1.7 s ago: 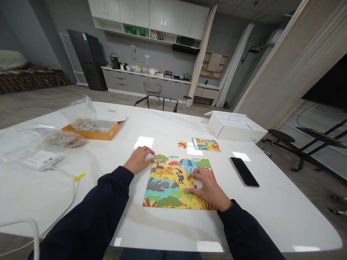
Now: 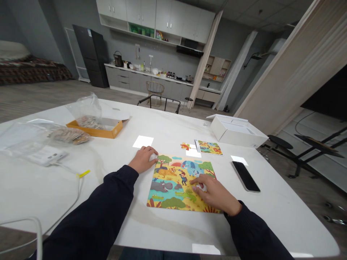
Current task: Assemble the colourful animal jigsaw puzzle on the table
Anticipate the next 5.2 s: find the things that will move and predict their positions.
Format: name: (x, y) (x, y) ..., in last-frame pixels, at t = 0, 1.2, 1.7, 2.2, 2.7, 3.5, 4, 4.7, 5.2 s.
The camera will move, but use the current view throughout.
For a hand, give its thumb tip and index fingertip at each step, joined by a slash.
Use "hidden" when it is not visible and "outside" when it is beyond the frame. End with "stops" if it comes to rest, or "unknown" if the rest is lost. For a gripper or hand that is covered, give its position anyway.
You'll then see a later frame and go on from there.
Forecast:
orange lion puzzle piece: (185, 146) (192, 144) (211, 183) (210, 188) (210, 190) (211, 191) (206, 187) stops
right hand: (194, 187)/(191, 185) (194, 149)/(196, 141) (211, 189)/(207, 178) (208, 191)/(203, 183) (207, 191)/(203, 185) (206, 192)/(202, 185) (206, 191)/(202, 179) (202, 178)/(201, 169) (208, 158)/(206, 157)

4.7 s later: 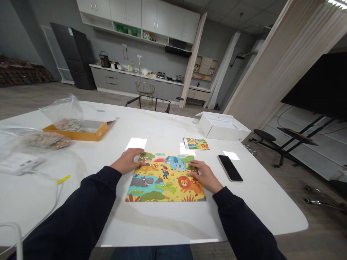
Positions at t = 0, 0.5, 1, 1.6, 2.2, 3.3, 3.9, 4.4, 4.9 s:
bunch of puzzle pieces with green tree on top: (146, 157) (146, 157) (146, 157) (145, 155) (144, 155) (144, 154) (144, 149) (145, 149) (144, 146)
left hand: (146, 162)/(146, 154) (141, 154)/(141, 150) (142, 156)/(142, 150) (143, 156)/(142, 151) (143, 158)/(144, 154) (144, 158)/(145, 154) (146, 153)/(144, 144) (145, 151)/(144, 148) (146, 149)/(140, 147)
right hand: (189, 173)/(188, 165) (195, 154)/(193, 153) (189, 161)/(190, 154) (189, 160)/(192, 154) (189, 160)/(193, 153) (190, 158)/(192, 156) stops

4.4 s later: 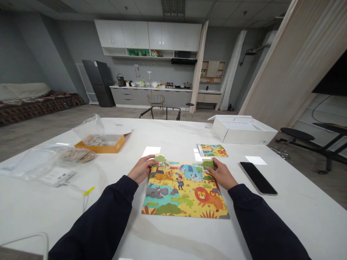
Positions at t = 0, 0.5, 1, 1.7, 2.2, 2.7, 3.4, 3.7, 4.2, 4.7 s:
colourful animal jigsaw puzzle: (183, 189) (183, 189) (183, 189) (184, 190) (184, 187) (183, 186) (184, 187) (184, 187) (184, 187) (182, 179)
orange lion puzzle piece: (202, 194) (202, 194) (202, 194) (203, 193) (202, 190) (202, 190) (202, 190) (202, 190) (201, 191) (199, 180)
bunch of puzzle pieces with green tree on top: (159, 160) (158, 157) (157, 173) (157, 174) (158, 168) (159, 169) (155, 181) (155, 182) (155, 180) (157, 173)
bunch of puzzle pieces with green foliage on top: (208, 165) (208, 165) (212, 170) (211, 176) (211, 171) (211, 171) (215, 182) (214, 184) (213, 184) (213, 173)
left hand: (159, 161)/(157, 157) (160, 159)/(154, 157) (157, 178)/(158, 169) (158, 177)/(160, 167) (161, 171)/(159, 161) (161, 172)/(162, 164) (154, 187)/(156, 178) (154, 187)/(156, 177) (156, 185)/(161, 171) (158, 177)/(158, 167)
right hand: (207, 167)/(209, 166) (206, 166)/(209, 166) (211, 174)/(210, 166) (209, 183)/(211, 172) (207, 177)/(209, 169) (208, 177)/(209, 169) (213, 193)/(209, 177) (213, 192)/(212, 178) (213, 193)/(209, 178) (209, 178)/(209, 168)

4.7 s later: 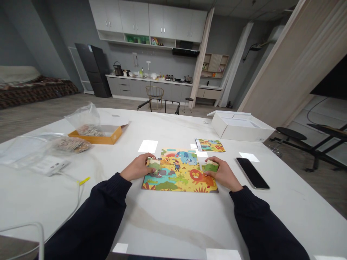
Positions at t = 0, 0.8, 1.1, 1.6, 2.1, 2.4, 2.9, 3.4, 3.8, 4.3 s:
bunch of puzzle pieces with green tree on top: (154, 165) (150, 174) (150, 178) (151, 179) (152, 170) (152, 169) (153, 163) (156, 164) (154, 174) (158, 184)
bunch of puzzle pieces with green foliage on top: (210, 168) (211, 168) (212, 166) (213, 165) (211, 168) (210, 169) (212, 166) (212, 176) (212, 178) (204, 183)
left hand: (156, 170)/(155, 160) (151, 180)/(152, 173) (150, 185)/(151, 178) (151, 186)/(151, 176) (155, 176)/(153, 168) (156, 176)/(154, 168) (158, 169)/(156, 155) (162, 168)/(161, 160) (158, 180)/(160, 171) (156, 189)/(161, 175)
right hand: (205, 172)/(206, 162) (204, 173)/(207, 166) (204, 170)/(209, 164) (205, 169)/(211, 165) (205, 172)/(206, 168) (204, 170)/(207, 167) (205, 165)/(210, 162) (208, 185)/(203, 170) (210, 187)/(211, 172) (202, 193)/(196, 175)

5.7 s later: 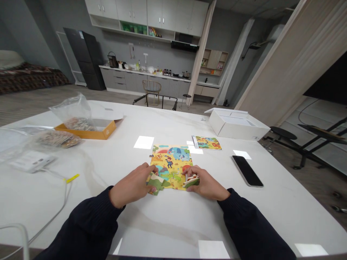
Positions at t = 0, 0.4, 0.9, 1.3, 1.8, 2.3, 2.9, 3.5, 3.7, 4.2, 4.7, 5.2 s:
bunch of puzzle pieces with green tree on top: (156, 183) (157, 183) (159, 183) (170, 176) (172, 163) (170, 162) (158, 154) (156, 154) (156, 154) (155, 151) (157, 155) (161, 159)
bunch of puzzle pieces with green foliage on top: (191, 181) (191, 183) (191, 181) (189, 175) (182, 164) hidden hidden hidden hidden hidden hidden hidden
left hand: (154, 188)/(157, 174) (154, 189)/(157, 176) (158, 190)/(163, 178) (175, 184)/(174, 172) (176, 164)/(171, 158) (174, 164)/(171, 150) (163, 155)/(157, 148) (161, 153)/(156, 148) (162, 153)/(156, 148) (160, 152)/(157, 149) (163, 154)/(159, 151) (165, 159)/(162, 152)
right hand: (188, 190)/(191, 179) (188, 188)/(192, 182) (183, 190)/(191, 179) (182, 185)/(183, 170) (178, 161)/(179, 157) (188, 155)/(179, 150) (169, 176)/(167, 179) (167, 186)/(164, 174) (167, 175)/(165, 177) (174, 162)/(175, 172) (168, 171)/(168, 176) (168, 173)/(168, 178)

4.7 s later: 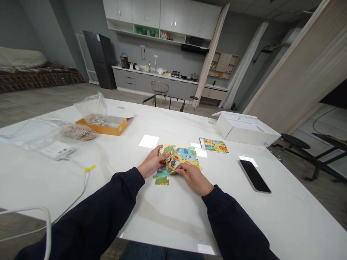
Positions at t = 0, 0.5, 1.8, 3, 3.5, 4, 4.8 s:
bunch of puzzle pieces with green tree on top: (166, 153) (170, 157) (169, 156) (160, 148) (168, 156) (177, 164) (183, 164)
left hand: (173, 153)/(168, 150) (175, 157)/(171, 151) (173, 155)/(172, 149) (165, 145)/(162, 144) (173, 155)/(174, 151) (181, 165)/(181, 155) (182, 179)/(196, 166)
right hand: (177, 169)/(176, 174) (176, 171)/(176, 176) (179, 168)/(183, 158) (183, 159)/(177, 160) (179, 163)/(183, 153) (182, 163)/(174, 153) (176, 171)/(178, 157)

